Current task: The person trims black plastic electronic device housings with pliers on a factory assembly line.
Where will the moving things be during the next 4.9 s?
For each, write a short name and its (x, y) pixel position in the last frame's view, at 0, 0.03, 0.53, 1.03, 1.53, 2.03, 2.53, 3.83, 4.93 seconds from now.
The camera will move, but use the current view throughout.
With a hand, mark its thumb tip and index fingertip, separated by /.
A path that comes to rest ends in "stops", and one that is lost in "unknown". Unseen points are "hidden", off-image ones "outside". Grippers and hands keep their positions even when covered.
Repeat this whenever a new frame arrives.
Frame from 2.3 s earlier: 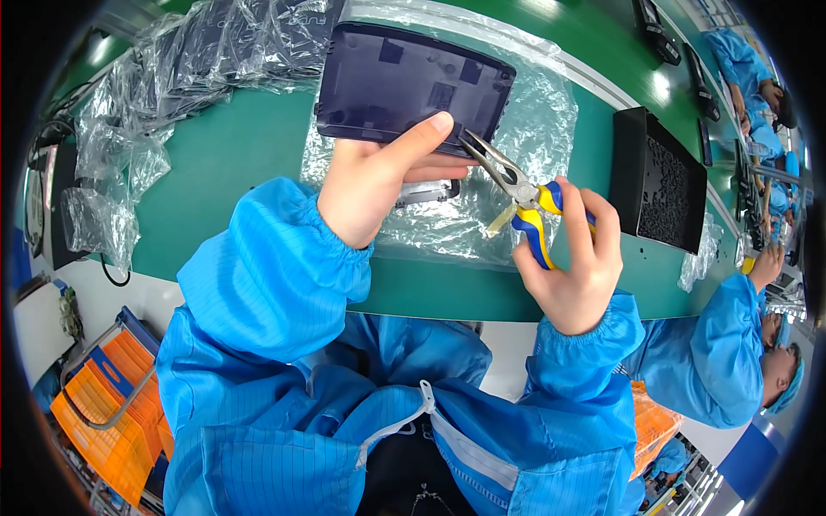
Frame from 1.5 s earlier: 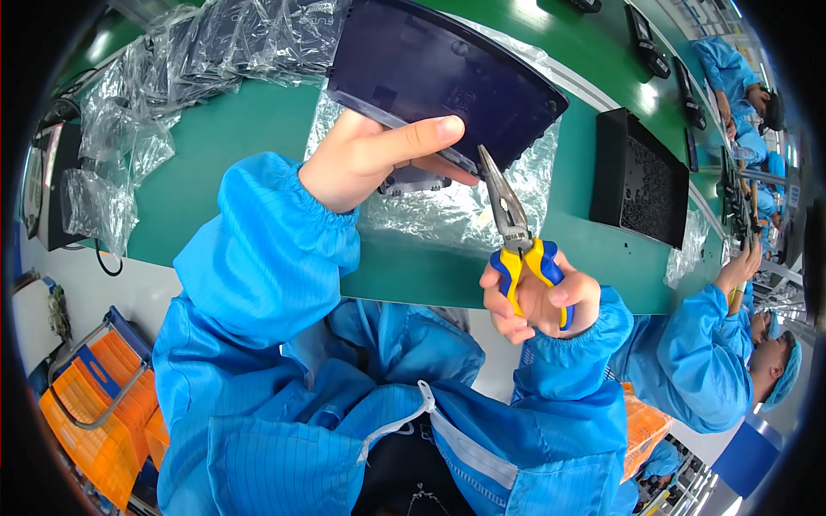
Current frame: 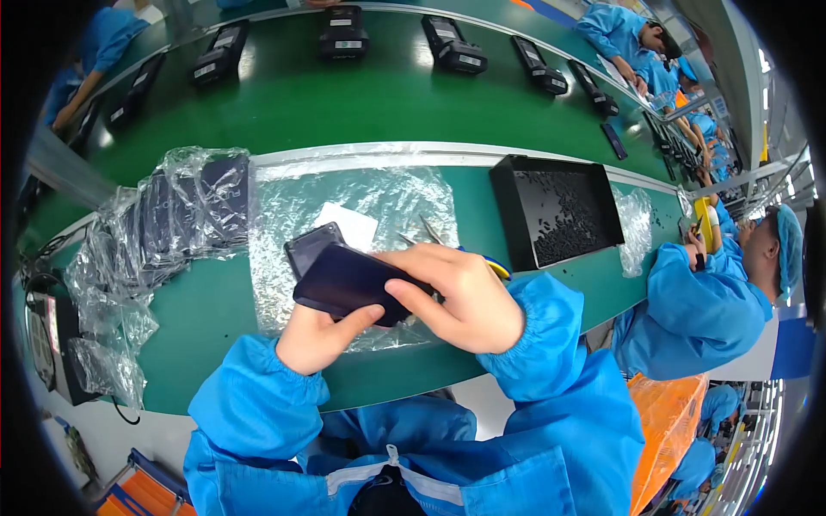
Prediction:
black plastic housing shell: (359, 285) (356, 284) (438, 101) (457, 101) stops
black plastic housing shell: (316, 250) (316, 250) (316, 250) (307, 279) (332, 299) (341, 227) (329, 244) (297, 261) (290, 254)
left hand: (374, 307)/(371, 267) (376, 310)/(375, 269) (307, 244)/(318, 241) (277, 240)/(288, 236) (351, 284)/(343, 236) (324, 251)/(336, 243) (329, 265)/(343, 247) (340, 263)/(346, 232) (351, 276)/(346, 233)
right hand: (404, 285)/(396, 250) (392, 289)/(382, 261) (445, 94)/(451, 99) (354, 277)/(376, 269) (386, 286)/(381, 272) (567, 217)/(572, 214) (558, 237)/(560, 233) (373, 277)/(371, 254) (377, 260)/(362, 261)

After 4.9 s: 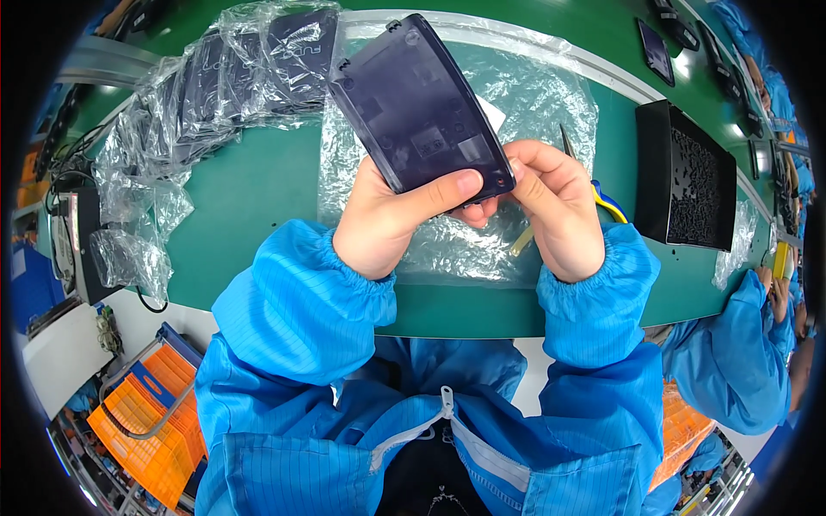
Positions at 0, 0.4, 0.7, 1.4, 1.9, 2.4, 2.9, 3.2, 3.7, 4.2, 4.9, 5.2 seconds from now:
blue and yellow needle-nose pliers: (581, 177) (581, 177) (581, 177) (579, 184) (582, 197) (528, 198) (520, 190) (519, 185) (524, 183) (518, 238) (513, 263) (515, 283)
black plastic housing shell: (421, 114) (424, 117) (402, 104) (392, 107) (390, 103) (385, 106) (376, 102) (374, 100) (375, 100) (374, 94) (368, 106) (366, 111)
left hand: (473, 178)/(471, 118) (472, 177)/(473, 128) (463, 156)/(465, 117) (447, 139)/(459, 120) (448, 140)/(455, 124) (444, 140)/(453, 122) (435, 132)/(447, 116) (435, 133)/(445, 114) (450, 147)/(452, 120) (466, 180)/(456, 117) unknown
right hand: (510, 166)/(486, 160) (510, 167)/(478, 165) (518, 164)/(488, 140) (567, 227)/(615, 191) (574, 235)/(616, 197) (539, 242)/(568, 188) (530, 238)/(564, 175) (532, 233)/(560, 167) (535, 217)/(557, 162) (512, 283)/(511, 261) (541, 309)/(496, 302) (556, 323)/(494, 330)

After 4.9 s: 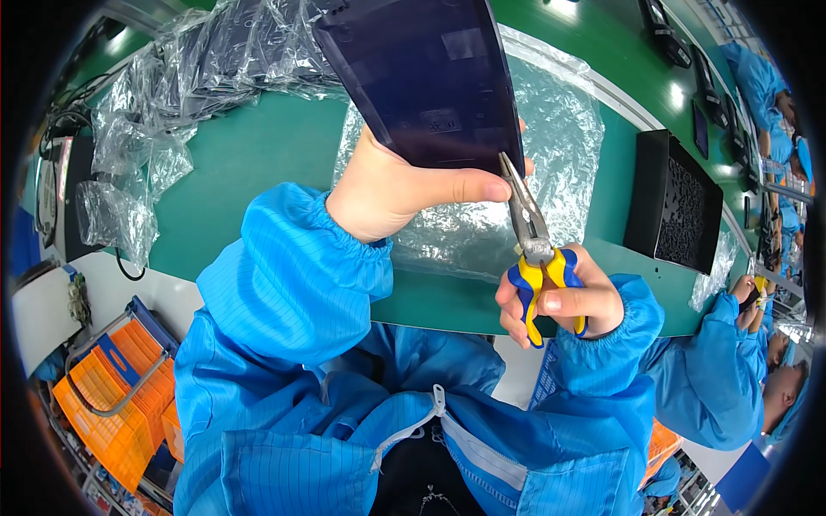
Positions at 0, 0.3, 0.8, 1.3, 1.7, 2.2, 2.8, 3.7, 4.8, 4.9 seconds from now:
blue and yellow needle-nose pliers: (537, 250) (542, 267) (584, 188) (577, 168) stops
black plastic housing shell: (415, 84) (413, 89) (405, 75) (418, 86) (454, 104) (460, 107) (465, 113) (452, 108) (428, 91) (435, 91)
right hand: (550, 300)/(503, 293) (565, 313)/(504, 319) (569, 210)/(590, 186) (527, 202)/(545, 178) (520, 191)/(526, 185) (510, 197)/(506, 181) (509, 195)/(499, 177) (514, 193)/(509, 166) (556, 230)/(614, 180) (560, 231)/(613, 181)

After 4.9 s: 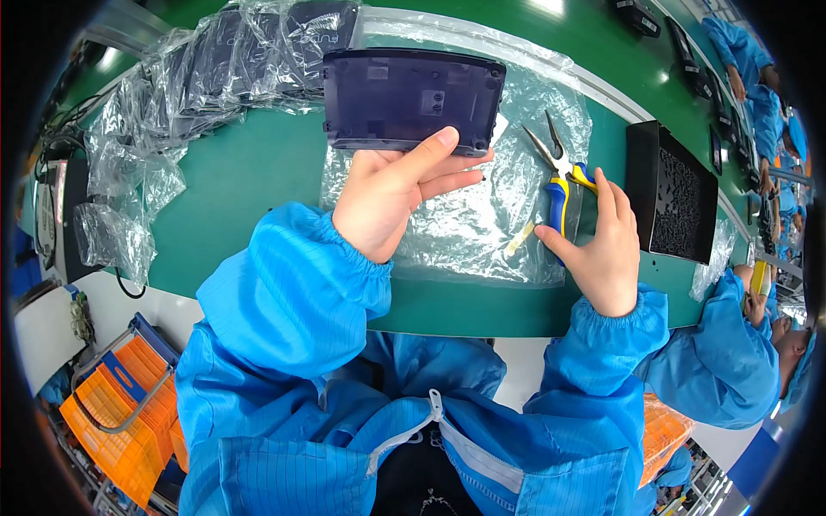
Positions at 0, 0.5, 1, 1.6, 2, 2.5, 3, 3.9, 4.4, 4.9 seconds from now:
blue and yellow needle-nose pliers: (564, 166) (564, 192) (522, 189) (533, 214) (536, 243) (522, 300) (483, 370) (560, 184) stops
black plastic housing shell: (413, 101) (399, 102) (398, 101) (400, 91) (420, 89) (395, 147) (351, 224) (439, 99) (512, 34) (540, 7)
left hand: (450, 130)/(470, 125) (444, 126)/(463, 125) (444, 126)/(462, 132) (440, 123)/(465, 115) (447, 133)/(483, 109) (390, 199)/(458, 186) (318, 242)/(433, 277) (467, 156)/(474, 132) (466, 150)/(471, 116) (492, 172)/(502, 162)
right hand: (551, 230)/(603, 176) (569, 243)/(606, 193) (543, 241)/(568, 181) (551, 273)/(524, 238) (595, 304)/(511, 289) (582, 341)/(486, 361) (545, 380)/(472, 440) (562, 211)/(602, 177) (558, 47)/(556, 36) (555, 21)/(580, 5)

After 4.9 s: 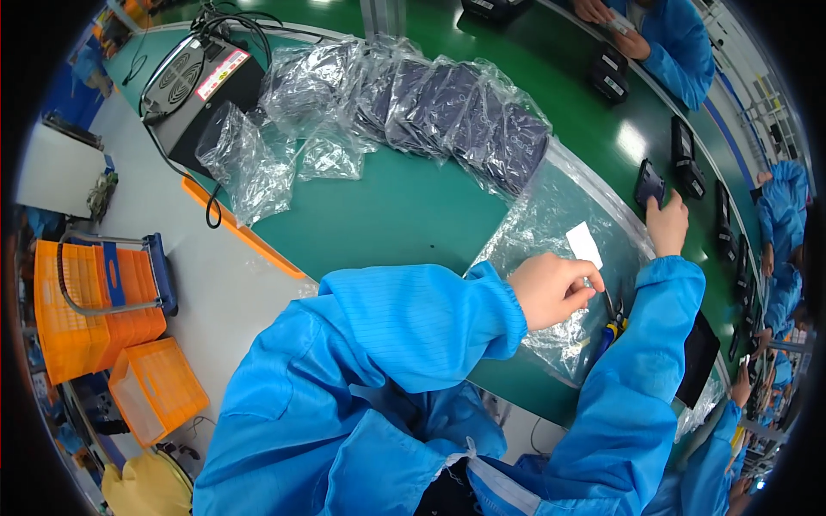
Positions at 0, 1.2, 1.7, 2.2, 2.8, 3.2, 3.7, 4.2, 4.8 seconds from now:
black plastic housing shell: (649, 184) (709, 274) stops
black plastic housing shell: (519, 148) (511, 151) (594, 176) (572, 268) (556, 279) (582, 293) (509, 305) (510, 294) (596, 239)
black plastic housing shell: hidden hidden hidden hidden hidden hidden (485, 319) (489, 276) (461, 225)
clear plastic bag: (519, 148) (509, 148) (596, 177) (583, 249) (357, 122) (283, 159) (302, 159) stops
left hand: (590, 294)/(597, 290) (589, 287)/(601, 282) (525, 168)/(510, 138) (578, 216)/(593, 199) (273, 74)/(259, 54) (293, 144)/(281, 124) (488, 334)/(496, 221) (538, 304)/(532, 238) (436, 169)/(493, 177)
right hand: (652, 195)/(672, 187) (531, 118)/(534, 112) (642, 203)/(631, 194) (595, 320)/(598, 290) (583, 310)/(568, 293) (606, 324)/(595, 298) (537, 336)/(531, 300) (478, 363)/(519, 301) (587, 255)/(556, 239)

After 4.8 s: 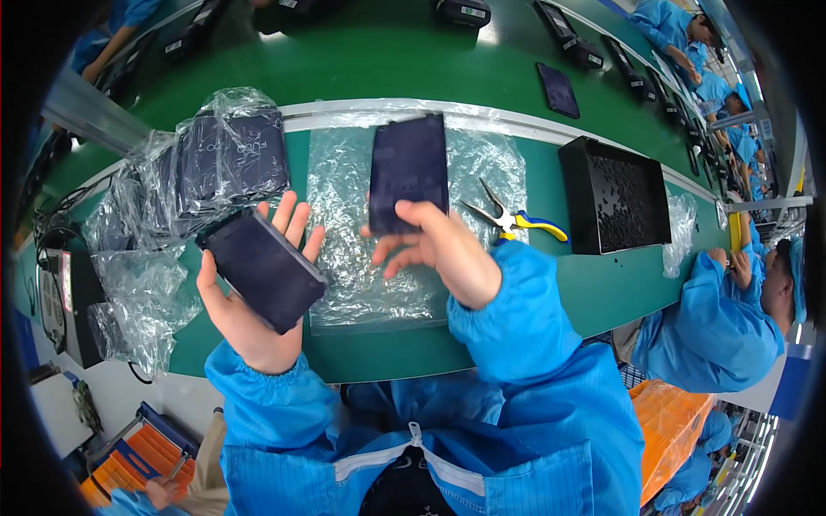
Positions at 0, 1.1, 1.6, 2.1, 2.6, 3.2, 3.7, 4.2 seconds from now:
black plastic housing shell: (409, 174) (381, 149) stops
black plastic housing shell: (263, 270) (415, 318) (338, 233) (378, 195) (390, 204) (397, 208) (381, 203) (367, 199)
left hand: (204, 249)/(267, 201) (387, 368)/(416, 321) (356, 268)/(355, 223) (407, 211)/(406, 190) (408, 219)/(414, 198) (415, 226)/(431, 208) (417, 227)/(426, 211) (403, 213)/(415, 204)
right hand: (402, 201)/(371, 203) (428, 270)/(422, 260) (445, 244)/(443, 231) (455, 224)/(459, 217) (446, 241)/(448, 231) (451, 244)/(444, 238) (453, 235)/(447, 230) (455, 241)/(458, 230)

